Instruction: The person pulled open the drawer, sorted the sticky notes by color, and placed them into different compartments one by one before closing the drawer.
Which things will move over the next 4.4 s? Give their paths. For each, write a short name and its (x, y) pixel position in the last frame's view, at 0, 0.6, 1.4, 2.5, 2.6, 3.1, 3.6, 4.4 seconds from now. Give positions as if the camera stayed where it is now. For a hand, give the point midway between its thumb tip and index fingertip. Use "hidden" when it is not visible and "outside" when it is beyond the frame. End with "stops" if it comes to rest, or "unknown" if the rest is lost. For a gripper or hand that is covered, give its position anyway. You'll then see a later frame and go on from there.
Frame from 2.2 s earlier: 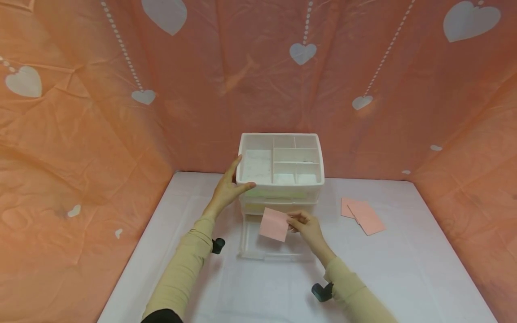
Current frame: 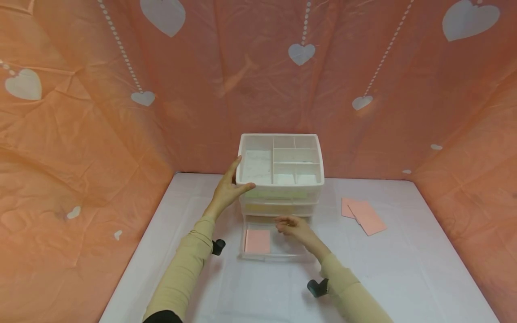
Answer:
pink sticky note: (372, 223) (372, 223) (372, 223) (378, 226) (378, 226) (375, 229) (372, 227) (335, 219)
right hand: (275, 223) (319, 216) (373, 213) (382, 235) (385, 234) (384, 235) (379, 234) (344, 228)

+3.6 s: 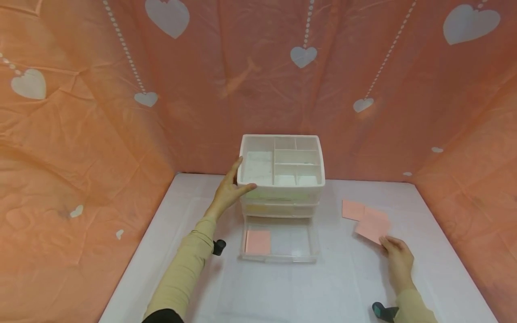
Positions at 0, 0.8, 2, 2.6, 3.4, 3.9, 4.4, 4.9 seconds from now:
pink sticky note: (372, 229) (336, 220) (277, 233) (281, 240) stops
right hand: (380, 236) (344, 230) (286, 237) (289, 246) (290, 241) (314, 226) (354, 213) (378, 224)

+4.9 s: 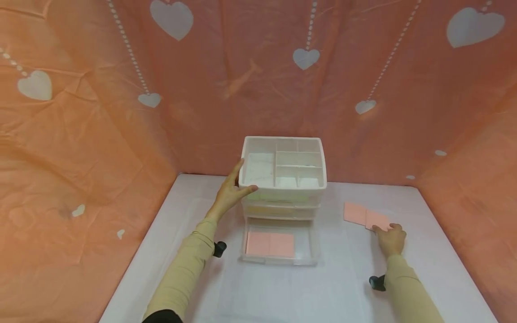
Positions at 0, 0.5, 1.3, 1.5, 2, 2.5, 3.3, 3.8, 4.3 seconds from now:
pink sticky note: (378, 221) (378, 221) (374, 220) (374, 221) (370, 218) (346, 224) (301, 233) (297, 243) (298, 245)
right hand: (381, 227) (381, 233) (382, 233) (383, 233) (378, 224) (358, 220) (308, 224) (300, 234) (302, 236)

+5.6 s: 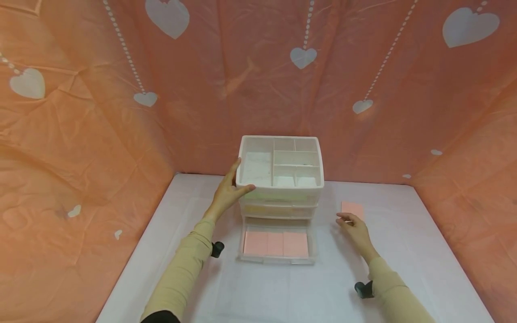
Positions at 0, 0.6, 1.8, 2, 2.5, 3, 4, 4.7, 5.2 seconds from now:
right hand: (334, 217) (365, 222) (361, 226) (361, 225) (355, 224) (353, 222) (355, 223) (354, 223) (358, 221)

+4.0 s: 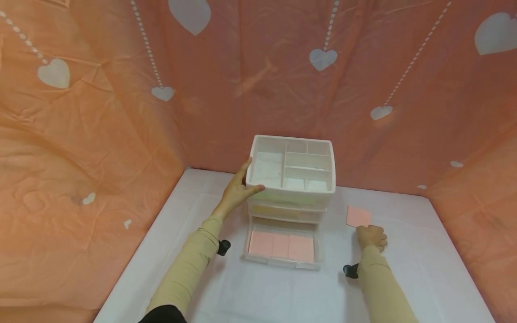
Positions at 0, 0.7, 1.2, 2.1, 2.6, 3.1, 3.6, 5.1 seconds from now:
pink sticky note: (358, 217) (360, 218) (362, 219) (361, 222) (354, 226) (322, 230) (304, 244) (304, 241)
right hand: (365, 231) (364, 231) (369, 229) (371, 226) (365, 225) (335, 225) (311, 234) (285, 267)

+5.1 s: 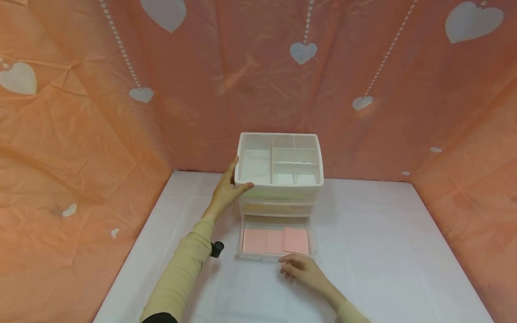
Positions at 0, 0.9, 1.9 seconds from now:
clear plastic drawer: (276, 240) (276, 231) (276, 217)
right hand: (279, 264) (271, 253) (270, 227)

